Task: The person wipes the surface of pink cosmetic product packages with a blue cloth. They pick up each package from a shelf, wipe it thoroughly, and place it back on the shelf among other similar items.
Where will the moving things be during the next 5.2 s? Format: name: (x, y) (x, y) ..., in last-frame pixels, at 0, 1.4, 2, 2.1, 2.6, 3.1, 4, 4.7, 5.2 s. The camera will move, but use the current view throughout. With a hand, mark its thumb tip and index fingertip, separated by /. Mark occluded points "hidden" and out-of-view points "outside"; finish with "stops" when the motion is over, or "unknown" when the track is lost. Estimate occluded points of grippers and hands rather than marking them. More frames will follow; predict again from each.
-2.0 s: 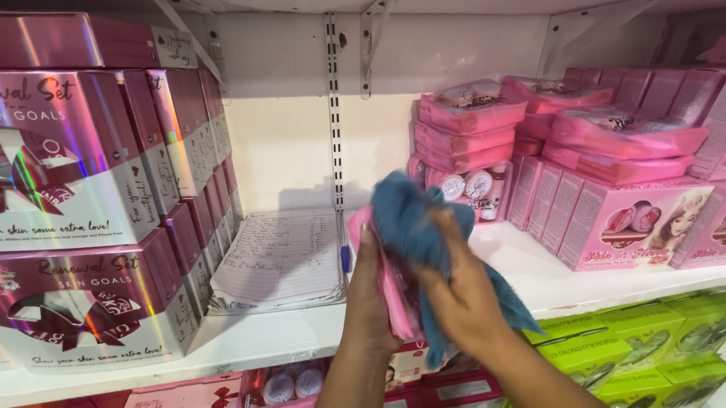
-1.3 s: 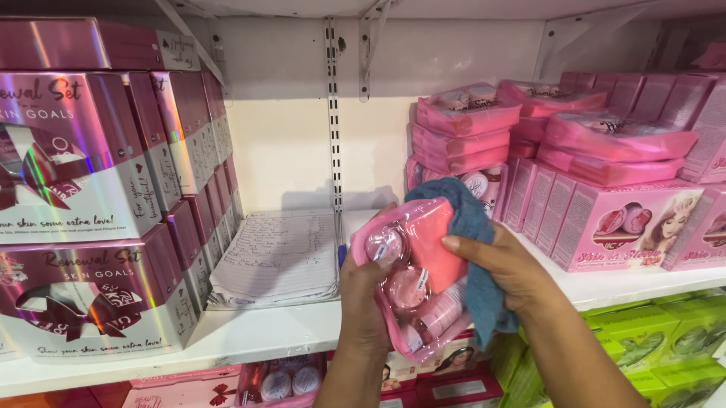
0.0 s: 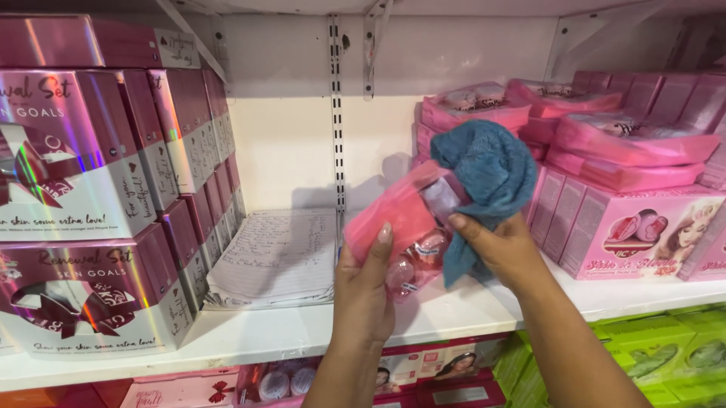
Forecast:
blue cloth: (485, 176) (466, 229) (479, 255) (463, 269) (491, 268) stops
pink clear cosmetic pouch: (406, 230) (395, 230) (374, 323) (365, 346) outside (249, 382) (283, 328) (294, 315) (291, 329)
left hand: (388, 233)/(387, 216) (395, 241)/(382, 217) (319, 332)/(309, 291) (311, 359)/(306, 310) outside/(225, 391) (178, 405)/(218, 362) (209, 298)/(227, 273) (289, 290)/(277, 280) (296, 314)/(281, 299)
right hand: (468, 213)/(468, 187) (442, 219)/(461, 171) (470, 274)/(470, 231) (474, 283)/(464, 243) outside (307, 403)/(282, 379) (302, 364)/(299, 320) (297, 344)/(296, 302) (296, 368)/(291, 324)

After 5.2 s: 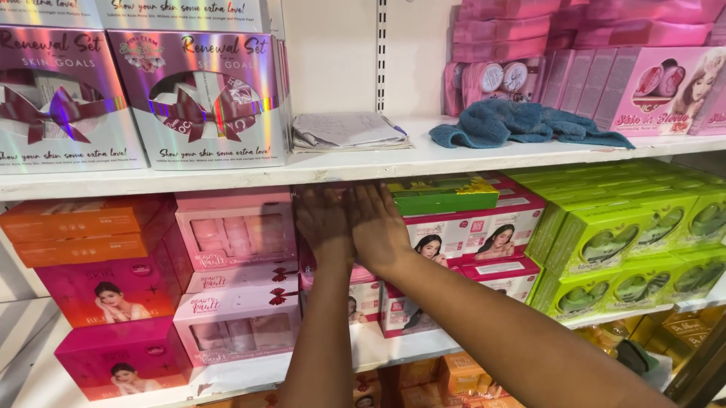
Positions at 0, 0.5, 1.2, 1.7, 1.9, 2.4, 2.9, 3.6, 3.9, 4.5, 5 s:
blue cloth: (522, 125) (522, 125) (528, 100) outside outside outside (560, 41) (535, 2) outside outside (516, 116)
pink clear cosmetic pouch: (510, 7) (510, 7) (510, 7) outside outside outside outside (501, 6) (506, 1) (504, 19) (497, 40)
left hand: (344, 198)/(328, 189) (398, 164)/(383, 142) (525, 58)/(530, 11) (524, 35)/outside (530, 7)/outside outside (484, 4)/outside (519, 12)/outside (517, 22)/outside (483, 23)/outside outside/(446, 1)
right hand: (356, 225)/(350, 188) (427, 206)/(407, 174) (542, 107)/(526, 80) (587, 8)/outside (559, 32)/outside (589, 17)/outside (561, 46)/(580, 4) (532, 8)/outside (525, 18)/outside outside (530, 70)/(500, 75)

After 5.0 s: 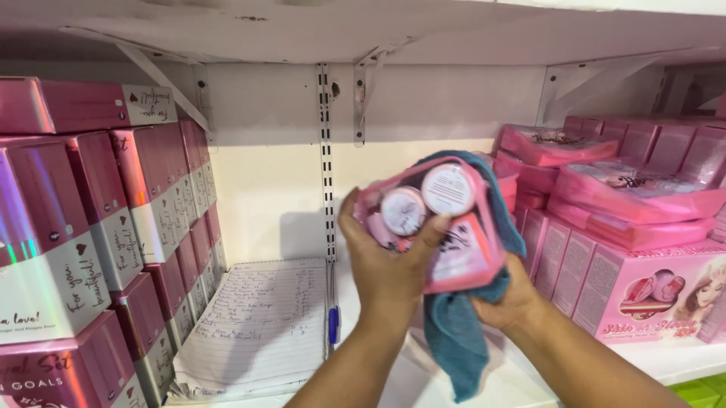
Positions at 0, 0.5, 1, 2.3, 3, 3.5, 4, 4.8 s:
blue cloth: (465, 300) (449, 325) (453, 243) (438, 278) (498, 246) (490, 207) (488, 230) (439, 326)
pink clear cosmetic pouch: (433, 224) (467, 254) (386, 197) (404, 177) (444, 217) (454, 242) (433, 271) outside
left hand: (450, 221)/(365, 188) (487, 254)/(394, 191) (397, 207)/(321, 202) (416, 216)/(388, 196) (430, 242)/(407, 210) (452, 277)/(419, 207) (435, 282)/(430, 248) outside/(206, 325)
right hand: (484, 238)/(453, 234) (488, 222)/(454, 219) (463, 233)/(448, 212) (432, 263)/(425, 248) (510, 201)/(504, 188) (483, 208)/(506, 171) (488, 210)/(481, 196) (426, 357)/(410, 291)

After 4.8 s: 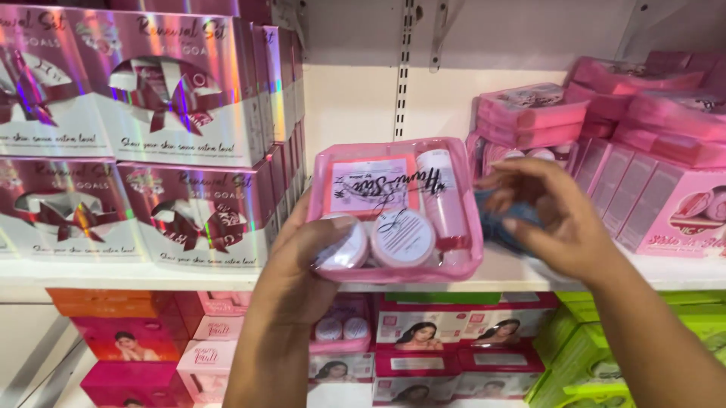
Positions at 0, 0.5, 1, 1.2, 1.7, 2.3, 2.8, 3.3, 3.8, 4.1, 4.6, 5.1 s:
blue cloth: (508, 221) (524, 221) (524, 221) (524, 221) (524, 221) (524, 221) (524, 221) (544, 216) (616, 155) (598, 140) (593, 147) (590, 152)
pink clear cosmetic pouch: (394, 211) (288, 368) (325, 344) (337, 331) (342, 328) (332, 336) hidden hidden hidden hidden hidden hidden
pink clear cosmetic pouch: (531, 110) (531, 110) (531, 110) (531, 110) (531, 110) (531, 110) (531, 110) (531, 110) (552, 86) (545, 98) (546, 99) (552, 97)
left hand: (341, 222)/(347, 177) (237, 363)/(255, 323) (282, 327)/(293, 319) (285, 303)/(290, 307) (317, 330)/(283, 319) (302, 353)/(294, 333) (368, 315)/(361, 293) (512, 237)/(504, 207) (544, 92)/(498, 84) (540, 100)/(532, 121) (531, 102)/(526, 114) (539, 94)/(523, 112)
right hand: (507, 221)/(499, 169) outside/(338, 335) (362, 407)/(349, 350) (365, 386)/(367, 338) (373, 353)/(383, 335) (372, 372)/(368, 346) (458, 278)/(446, 257) (513, 254)/(500, 223) (616, 142)/(651, 125) (611, 116)/(651, 105) (582, 137)/(623, 95) (587, 137)/(611, 105)

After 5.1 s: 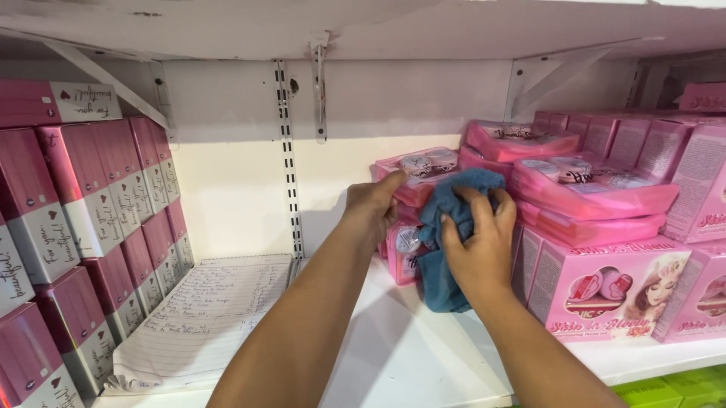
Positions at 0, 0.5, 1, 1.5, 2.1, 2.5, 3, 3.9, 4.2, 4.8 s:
blue cloth: (451, 232) (455, 254) (406, 282) (384, 287) (425, 253) (377, 270) (372, 264) (436, 266) (375, 276) (393, 312)
pink clear cosmetic pouch: (420, 173) (440, 165) (339, 215) (339, 242) (367, 235) (365, 288) (351, 259) (390, 269) (364, 290) (363, 205)
left hand: (406, 171)/(397, 187) (437, 171)/(397, 152) (330, 224)/(327, 202) (337, 227)/(343, 207) (304, 215)/(330, 203) (380, 284)/(378, 234) (368, 265)/(359, 224) (353, 294)/(358, 257) (379, 301)/(363, 238) (308, 224)/(305, 216)
right hand: (445, 218)/(461, 187) (461, 226)/(481, 202) (355, 277)/(346, 226) (344, 263)/(360, 200) (414, 221)/(428, 179) (375, 271)/(342, 217) (381, 241)/(372, 203) (409, 239)/(413, 213) (358, 265)/(348, 221) (411, 247)/(393, 238)

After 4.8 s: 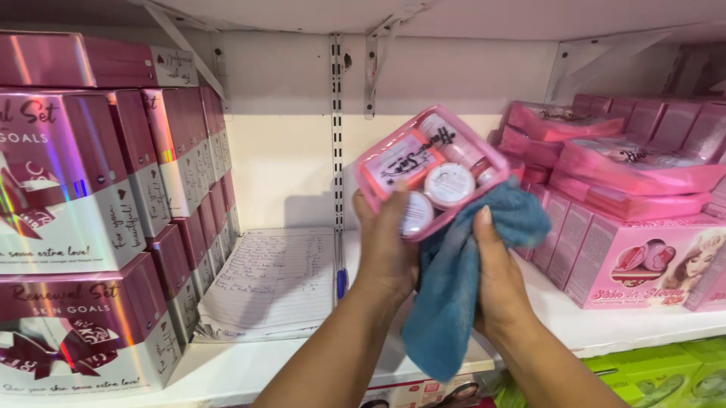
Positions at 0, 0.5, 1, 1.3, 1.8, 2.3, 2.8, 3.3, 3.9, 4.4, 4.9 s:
blue cloth: (465, 272) (486, 230) (522, 280) (476, 317) (457, 354) (454, 310) (443, 285) (443, 285) (443, 285) (443, 285) (422, 290)
pink clear cosmetic pouch: (431, 172) (440, 168) (459, 203) (406, 224) (348, 273) (258, 340) outside outside (232, 401) outside outside
left hand: (397, 184)/(381, 180) (456, 217)/(409, 194) (440, 211)/(439, 193) (388, 213)/(357, 212) (331, 252)/(309, 227) (226, 297)/(210, 276) outside (179, 405)/(168, 397) (202, 367)/(199, 370) outside/(156, 407) (344, 407)/outside
right hand: (493, 209)/(461, 204) (474, 206)/(489, 183) (511, 189)/(474, 161) (498, 215)/(449, 200) (446, 238)/(411, 231) (410, 274)/(420, 239) outside outside outside/(280, 394) outside (405, 326)/(407, 270)

